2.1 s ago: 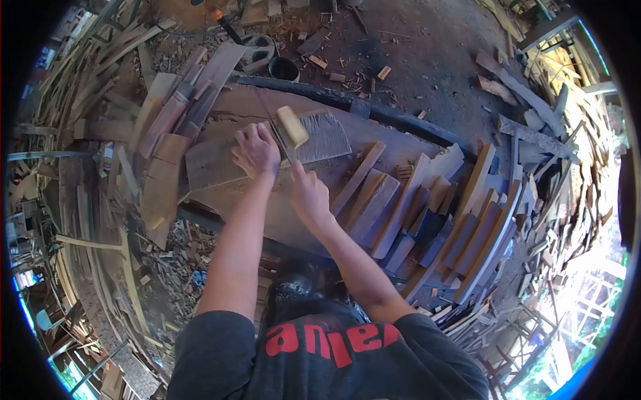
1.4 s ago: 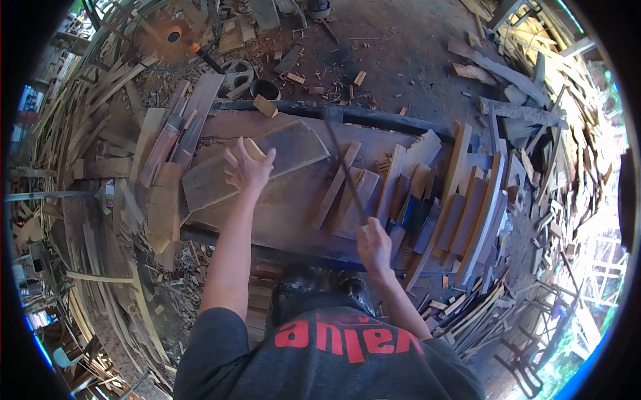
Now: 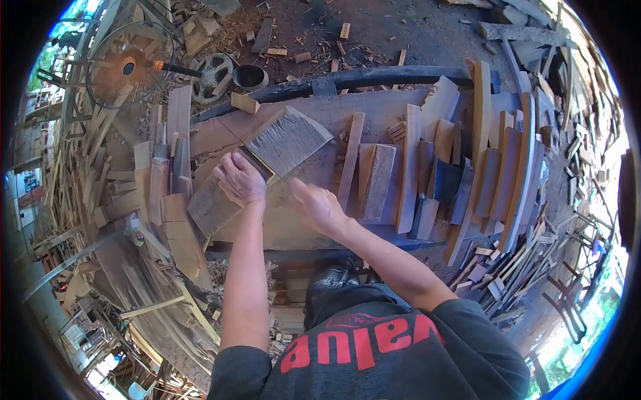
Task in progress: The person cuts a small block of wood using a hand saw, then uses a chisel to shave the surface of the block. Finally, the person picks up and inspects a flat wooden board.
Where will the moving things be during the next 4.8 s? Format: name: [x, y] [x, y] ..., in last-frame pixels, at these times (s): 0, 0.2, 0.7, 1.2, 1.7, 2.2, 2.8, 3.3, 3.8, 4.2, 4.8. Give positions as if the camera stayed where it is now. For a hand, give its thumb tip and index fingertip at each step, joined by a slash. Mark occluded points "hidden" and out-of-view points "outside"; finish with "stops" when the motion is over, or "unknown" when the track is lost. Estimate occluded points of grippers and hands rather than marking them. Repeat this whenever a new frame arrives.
hand saw with black handle: [268, 166] [276, 178] [277, 164] [262, 159] [274, 173] [261, 156] [274, 161] [270, 161] [262, 156] [262, 153] [402, 137]
left hand: [237, 153]/[230, 154] [238, 154]/[231, 155] [237, 154]/[230, 155] [238, 155]/[232, 154] [239, 154]/[233, 153] [237, 154]/[232, 154] [237, 153]/[230, 153] [238, 152]/[232, 151] [235, 153]/[230, 153] [237, 150]/[232, 150] [260, 154]/[229, 141]
right hand: [300, 202]/[299, 193] [311, 213]/[307, 203] [311, 206]/[317, 199] [296, 198]/[295, 189] [310, 219]/[319, 211] [296, 199]/[301, 189] [306, 207]/[312, 198] [301, 205]/[308, 198] [293, 197]/[297, 187] [294, 199]/[301, 190] [415, 210]/[427, 201]

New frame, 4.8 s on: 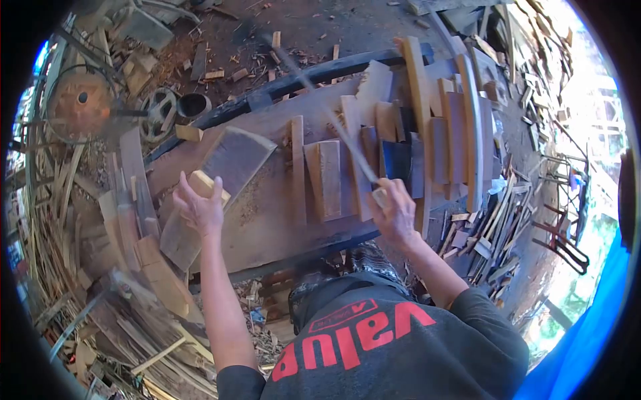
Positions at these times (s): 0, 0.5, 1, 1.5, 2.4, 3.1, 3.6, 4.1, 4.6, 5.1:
small yellow wood block: [208, 187] [211, 189] [197, 201] [209, 205] [207, 201] [206, 201] stops
hand saw with black handle: [339, 128] [415, 121] [423, 128] [302, 216] [204, 190] [209, 193] [212, 186] [203, 185] [200, 195] [200, 184]
left hand: [211, 178]/[181, 173] [214, 186]/[190, 176] [205, 192]/[173, 192] [216, 214]/[194, 200] [211, 208]/[188, 198] [211, 207]/[189, 197] [209, 208]/[187, 198] [210, 206]/[188, 197] stops
right hand: [368, 194]/[378, 183] [413, 179]/[432, 170] [426, 175]/[435, 167] [306, 233]/[309, 224] [261, 222]/[255, 215] [260, 225]/[253, 217] [251, 210]/[240, 200] [251, 216]/[242, 207] [254, 227]/[245, 218] [246, 214]/[236, 206]

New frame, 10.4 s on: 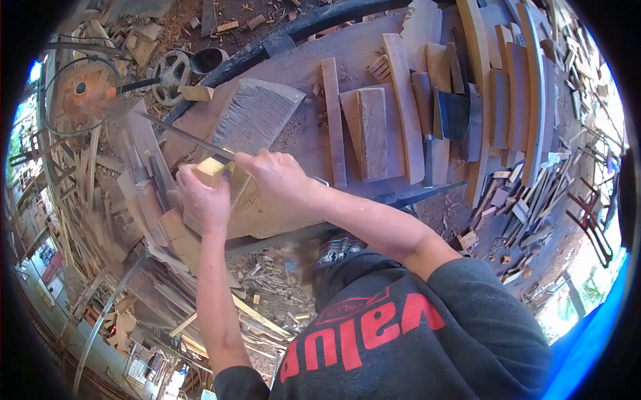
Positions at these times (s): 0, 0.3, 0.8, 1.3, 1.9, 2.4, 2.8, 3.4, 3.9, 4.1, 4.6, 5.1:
small yellow wood block: [213, 169] [213, 168] [215, 168] [213, 169] [215, 168] [211, 169] [213, 169] [217, 169] [219, 174] [220, 170] [214, 164] [233, 162]
hand saw with black handle: [203, 143] [210, 146] [219, 157] [207, 146] [214, 157] [200, 144] [203, 143] [433, 108] [469, 74] stops
black sanding block: [453, 114] [453, 114] [453, 114] [453, 114] [453, 114] [453, 114] [453, 114] [453, 114] [453, 114] [453, 113] [389, 119] [253, 149]
left hand: [225, 174]/[197, 169] [224, 176]/[197, 170] [222, 173]/[195, 170] [223, 174]/[195, 169] [224, 174]/[196, 169] [225, 173]/[196, 168] [224, 176]/[198, 169] [227, 172]/[197, 166] [215, 150]/[208, 149] [217, 137]/[206, 139] [233, 181]/[202, 157] [258, 176]/[206, 153]
right hand: [255, 173]/[245, 163] [262, 183]/[253, 170] [279, 192]/[270, 185] [266, 179]/[260, 172] [277, 198]/[269, 186] [253, 171]/[244, 164] [259, 174]/[251, 164] [438, 140]/[447, 134] [474, 134]/[496, 127] [432, 132]/[455, 119] [383, 154]/[385, 131] [255, 179]/[251, 155]

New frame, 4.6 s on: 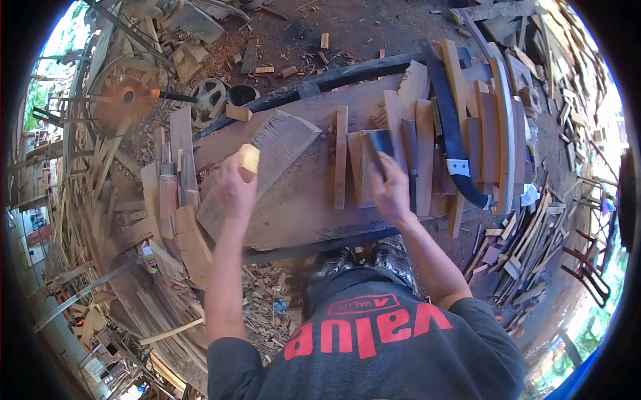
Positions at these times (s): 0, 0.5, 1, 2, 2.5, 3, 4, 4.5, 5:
small yellow wood block: [247, 161] [260, 166] [258, 165] [254, 163] [252, 167] [241, 173] [253, 178] [244, 168] [247, 163]
black sanding block: [380, 147] [279, 157] [281, 164] [265, 146] [310, 157] [255, 168] [276, 145] [266, 141] [260, 148]
left hand: [257, 179]/[240, 153] [276, 183]/[243, 152] [272, 172]/[248, 152] [270, 171]/[242, 150] [268, 185]/[234, 150] [253, 198]/[240, 158] [226, 177]/[242, 169] [223, 164]/[217, 167] [231, 157]/[232, 161]
right hand: [372, 166]/[374, 153] [276, 177]/[277, 160] [272, 176]/[268, 161] [262, 159]/[257, 146] [308, 171]/[307, 167] [247, 181]/[248, 171] [274, 144]/[273, 139] [263, 149]/[265, 146] [258, 158]/[262, 158]

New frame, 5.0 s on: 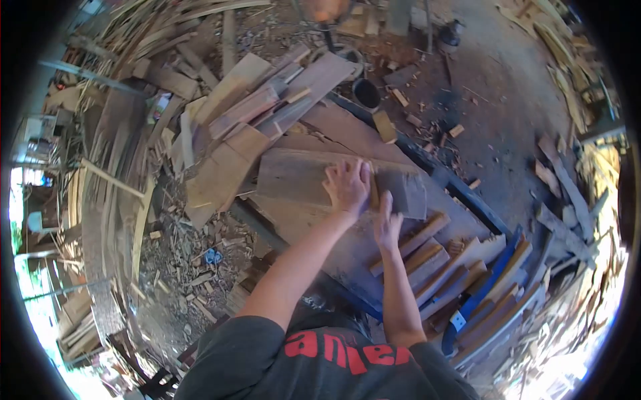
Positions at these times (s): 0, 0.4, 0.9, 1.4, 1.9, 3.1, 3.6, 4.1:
small yellow wood block: [369, 185] [369, 188] [367, 184] [365, 182] [367, 182] [358, 187] [356, 185] [384, 252]
black sanding block: [392, 190] [393, 197] [396, 200] [384, 161] [393, 193] [487, 304] [463, 305] [463, 305]
left hand: [365, 167]/[358, 166] [364, 166]/[358, 166] [367, 167]/[361, 167] [363, 165]/[358, 165] [363, 166]/[357, 167] [381, 174]/[356, 150] [375, 189]/[366, 164] [398, 241]/[400, 227]
right hand: [386, 197]/[381, 195] [387, 203]/[387, 195] [390, 204]/[388, 197] [380, 170]/[377, 166] [388, 197]/[385, 188] [468, 308]/[489, 305] [408, 357]/[418, 353] [423, 359]/[426, 361]

